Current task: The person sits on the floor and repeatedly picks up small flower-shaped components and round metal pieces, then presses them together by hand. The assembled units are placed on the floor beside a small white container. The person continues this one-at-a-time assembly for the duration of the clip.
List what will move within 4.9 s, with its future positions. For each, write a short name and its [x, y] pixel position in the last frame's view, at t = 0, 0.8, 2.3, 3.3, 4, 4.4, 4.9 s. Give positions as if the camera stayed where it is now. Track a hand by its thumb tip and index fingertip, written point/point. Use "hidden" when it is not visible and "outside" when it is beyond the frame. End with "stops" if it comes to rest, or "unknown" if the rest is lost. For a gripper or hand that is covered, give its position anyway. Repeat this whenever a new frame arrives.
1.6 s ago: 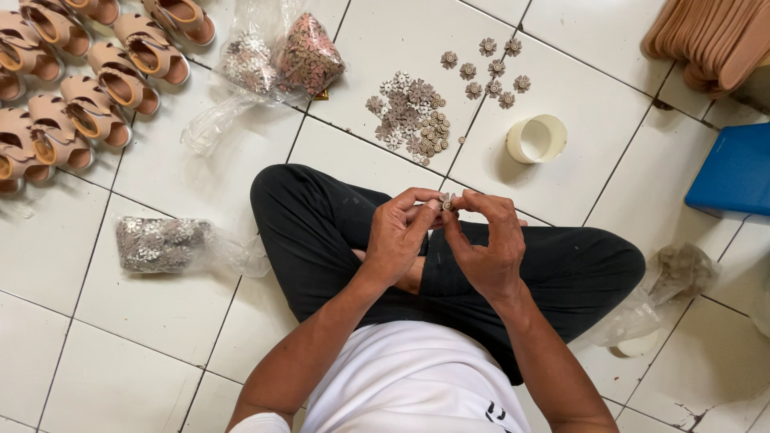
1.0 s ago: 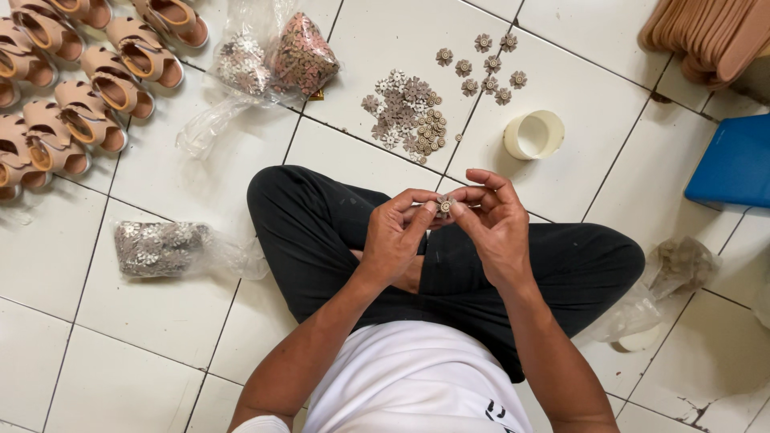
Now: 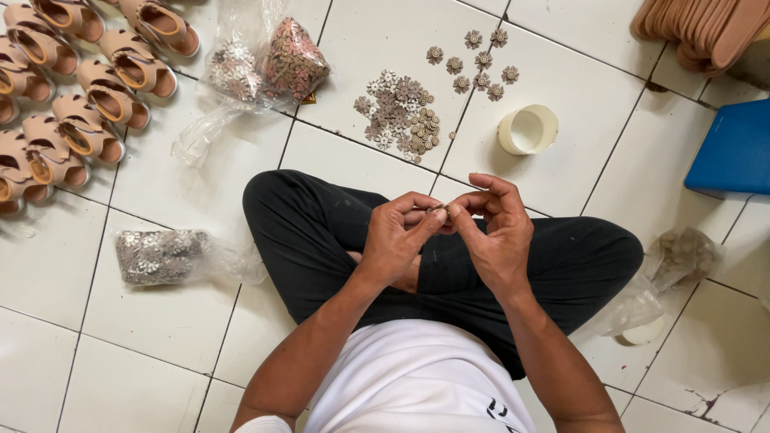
flower-shaped piece: [442, 212] [446, 210] [509, 74] [502, 60] stops
flower-shaped piece: hidden hidden hidden hidden [412, 169] [406, 193] [399, 189]
left hand: [442, 213]/[445, 209] [441, 212]/[445, 210] [395, 190]/[395, 212] [386, 199]/[390, 198] [410, 177]/[407, 169] [400, 191]/[404, 185] [389, 187]/[398, 184]
right hand: [454, 208]/[472, 179] [459, 206]/[471, 175] [480, 100]/[491, 75] [431, 95]/[430, 59] [412, 177]/[420, 126] [493, 151]/[516, 129] [490, 146]/[514, 126]

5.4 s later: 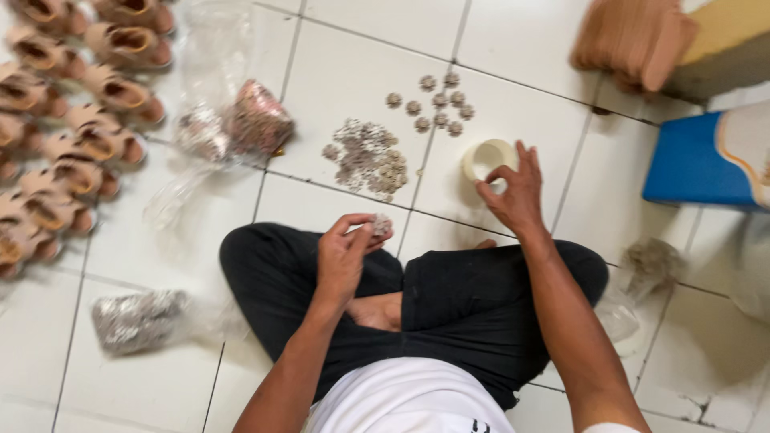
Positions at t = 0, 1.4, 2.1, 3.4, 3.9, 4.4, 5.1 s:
flower-shaped piece: [381, 226] [400, 220] [400, 226] [366, 229] [386, 229] [404, 233] [406, 235]
small round metal piece: [419, 172] [419, 172] [419, 172] hidden [434, 212] [416, 239] [406, 239]
left hand: [369, 223]/[376, 219] [392, 225]/[399, 218] [387, 226]/[399, 220] [355, 231]/[363, 226] [375, 231]/[384, 225] [391, 235]/[401, 225] [399, 236]/[410, 228]
right hand: [472, 178]/[484, 175] [416, 235]/[399, 221] [431, 236]/[420, 226] [423, 171]/[412, 152] [443, 208]/[449, 188] [423, 242]/[438, 214] [407, 245]/[419, 225]

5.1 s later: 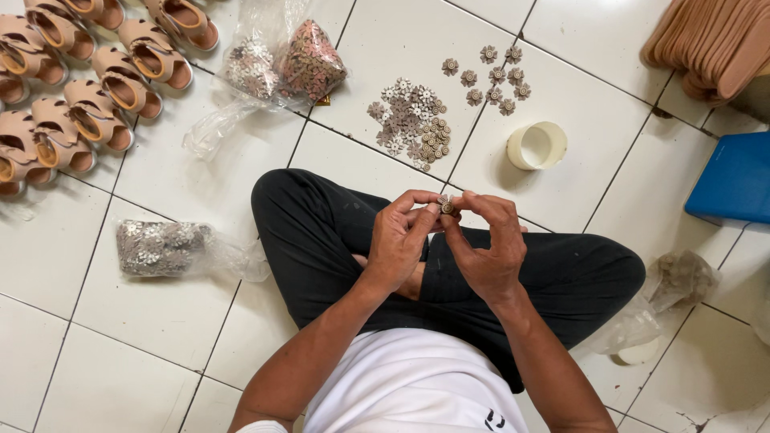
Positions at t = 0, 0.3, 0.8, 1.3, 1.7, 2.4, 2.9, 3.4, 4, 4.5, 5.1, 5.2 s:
flower-shaped piece: [444, 204] [445, 204] [446, 210] [444, 219] [447, 220] [445, 223] [441, 223] [440, 216] [537, 84] [537, 76] stops
left hand: [435, 206]/[447, 200] [435, 207]/[447, 201] [434, 210]/[445, 204] [448, 226]/[449, 214] [434, 209]/[447, 218] [451, 233]/[452, 225] [445, 226]/[447, 228] [446, 224]/[431, 189] [407, 219]/[408, 212] [400, 204]/[400, 226] [394, 193]/[396, 198] [391, 191]/[392, 208]
right hand: [444, 215]/[464, 194] [445, 214]/[463, 194] [452, 213]/[476, 179] [459, 214]/[477, 184] [464, 213]/[475, 186] [460, 216]/[477, 187] [456, 227]/[469, 199] [454, 217]/[469, 186] [542, 73]/[567, 47] [443, 116]/[451, 77] [414, 134]/[433, 83] [414, 130]/[426, 83]

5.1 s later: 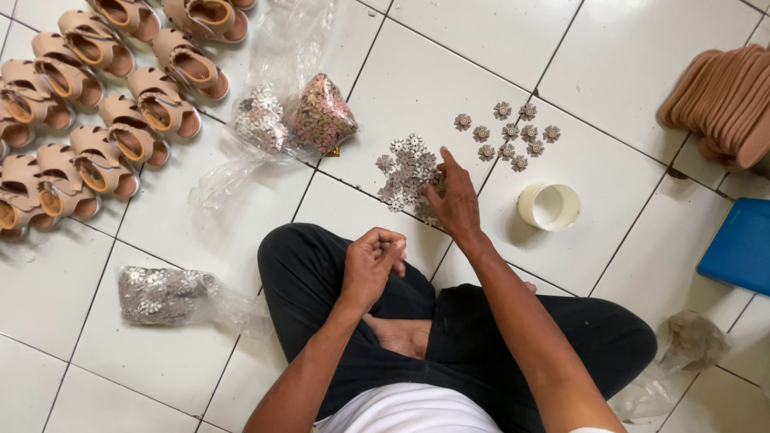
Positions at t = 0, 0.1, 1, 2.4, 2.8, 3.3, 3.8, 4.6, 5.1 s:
flower-shaped piece: hidden hidden [442, 222] [421, 243] [439, 246] [446, 250] [443, 256] [408, 249] [406, 249]
left hand: [401, 243]/[403, 246] [398, 238]/[398, 253] [426, 223]/[425, 222] [413, 236]/[421, 235] [428, 242]/[439, 238] [435, 249]/[444, 246] [436, 251]/[444, 248] [396, 246]/[406, 246] [395, 244]/[404, 245]
right hand: [422, 180]/[444, 132] [423, 175]/[437, 132] [458, 221]/[465, 198] [528, 210]/[540, 210] [470, 268]/[471, 254] [457, 267]/[448, 254] [457, 272]/[452, 260] [452, 201]/[465, 173] [464, 193]/[476, 176]

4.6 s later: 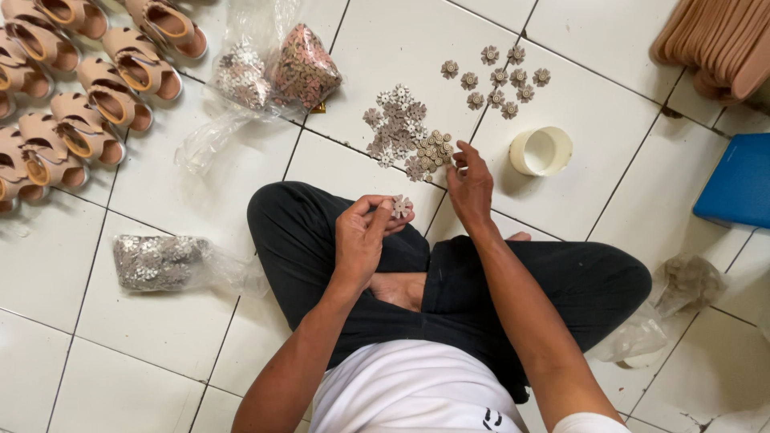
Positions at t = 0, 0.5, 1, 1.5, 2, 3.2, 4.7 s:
flower-shaped piece: [401, 206] [399, 206] [418, 206] [414, 208] [423, 208] [437, 210] [441, 222]
small round metal piece: hidden [459, 159] [481, 180] [464, 174] [466, 193] [437, 211] hidden
left hand: [388, 203]/[399, 203] [387, 200]/[397, 202] [406, 201]/[416, 201] [403, 203]/[412, 204] [411, 204]/[421, 202] [428, 206]/[441, 206] [444, 226]/[449, 221]
right hand: [444, 158]/[456, 128] [456, 148]/[468, 131] [484, 175]/[494, 168] [475, 166]/[481, 165] [470, 188]/[479, 183] [441, 218]/[455, 204] [456, 220]/[470, 193]

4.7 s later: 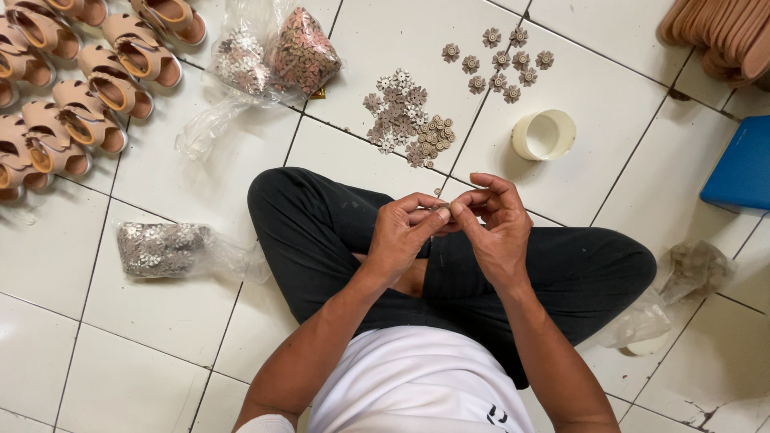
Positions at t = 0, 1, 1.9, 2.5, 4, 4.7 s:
flower-shaped piece: [442, 208] [446, 212] [437, 202] [565, 93] [554, 88] [554, 88]
left hand: [445, 211]/[450, 207] [446, 209]/[449, 209] [417, 185]/[449, 189] [420, 207]/[421, 198] [385, 194]/[388, 200] [405, 191]/[410, 194]
right hand: [457, 206]/[471, 179] [456, 211]/[468, 181] [453, 199]/[463, 172] [576, 83]/[601, 67] [413, 123]/[428, 87] [437, 135]/[457, 99]

